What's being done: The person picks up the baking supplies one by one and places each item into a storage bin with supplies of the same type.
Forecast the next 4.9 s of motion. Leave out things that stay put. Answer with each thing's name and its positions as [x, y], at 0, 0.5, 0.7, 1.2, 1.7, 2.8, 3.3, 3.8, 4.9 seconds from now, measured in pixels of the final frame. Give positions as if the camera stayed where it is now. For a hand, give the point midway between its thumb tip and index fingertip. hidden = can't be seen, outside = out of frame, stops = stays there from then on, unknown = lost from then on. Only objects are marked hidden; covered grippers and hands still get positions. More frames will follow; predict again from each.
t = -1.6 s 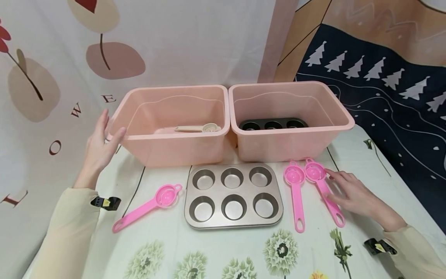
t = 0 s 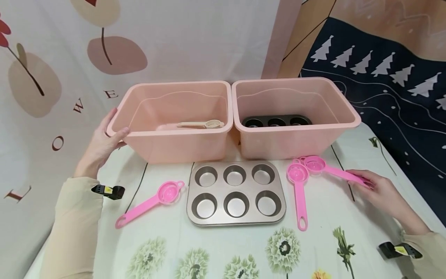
pink egg separator: [334, 171] [331, 164] [324, 164] [303, 165] [286, 165] [258, 159] [249, 157] [236, 156] [200, 142]
right hand: [346, 179] [342, 171] [335, 170] [312, 169] [294, 168] [266, 162] [256, 158] [245, 157] [211, 142]

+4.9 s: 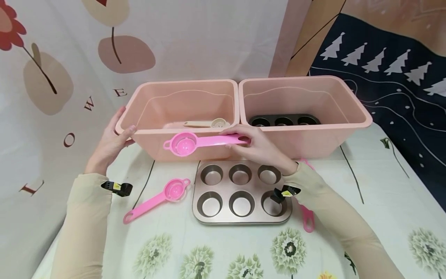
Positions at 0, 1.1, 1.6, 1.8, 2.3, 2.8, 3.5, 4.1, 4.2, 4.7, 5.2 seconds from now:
pink egg separator: [206, 141] [191, 116] [193, 117] [194, 123] hidden hidden hidden hidden hidden hidden hidden
right hand: [217, 141] [199, 115] [198, 115] [199, 115] [204, 116] [212, 118] [231, 129] [245, 140] [246, 143] [255, 154] [266, 163]

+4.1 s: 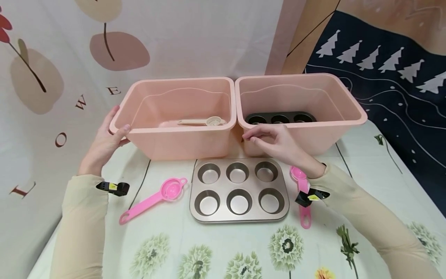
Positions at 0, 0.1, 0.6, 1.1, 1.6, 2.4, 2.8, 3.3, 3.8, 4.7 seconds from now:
pink egg separator: [304, 191] [304, 191] [304, 191] [304, 191] [304, 191] [288, 187] [290, 186] [294, 185] [298, 185] [309, 185]
right hand: [242, 139] [243, 141] [253, 152] [263, 162] [277, 168] [291, 170] [296, 171] [301, 172] [305, 173] [316, 172]

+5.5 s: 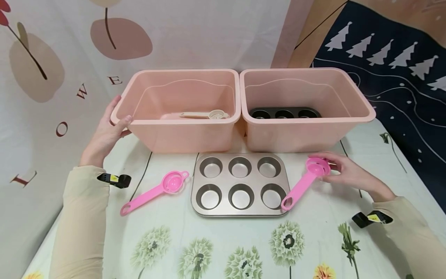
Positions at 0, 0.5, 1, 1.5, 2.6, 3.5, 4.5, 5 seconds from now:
pink egg separator: [305, 183] [288, 183] [274, 181] [261, 179] [228, 171] [211, 151] [203, 126] [200, 112]
right hand: [309, 167] [292, 167] [278, 166] [264, 163] [232, 152] [214, 130] [207, 106] [207, 97]

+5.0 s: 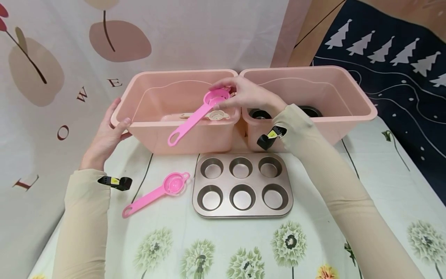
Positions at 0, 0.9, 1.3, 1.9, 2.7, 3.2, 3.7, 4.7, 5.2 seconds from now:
pink egg separator: [199, 114] [205, 95] [195, 119] stops
right hand: [206, 98] [216, 89] [218, 92] [221, 97] [214, 112] [207, 124] [201, 139] [180, 168] [170, 174]

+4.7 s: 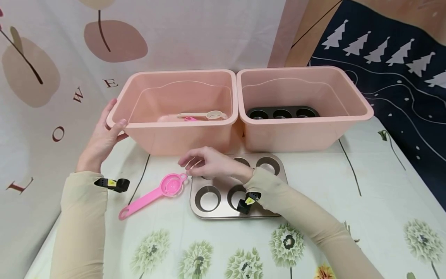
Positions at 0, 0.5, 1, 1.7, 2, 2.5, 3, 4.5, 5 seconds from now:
pink egg separator: [153, 195] [153, 195] [153, 195] [153, 195] [153, 195] [154, 196] [158, 196] [174, 181] [177, 177]
right hand: [178, 169] [167, 175] [165, 175] [163, 182] [162, 183] [163, 187] [166, 186] [186, 173] [190, 169]

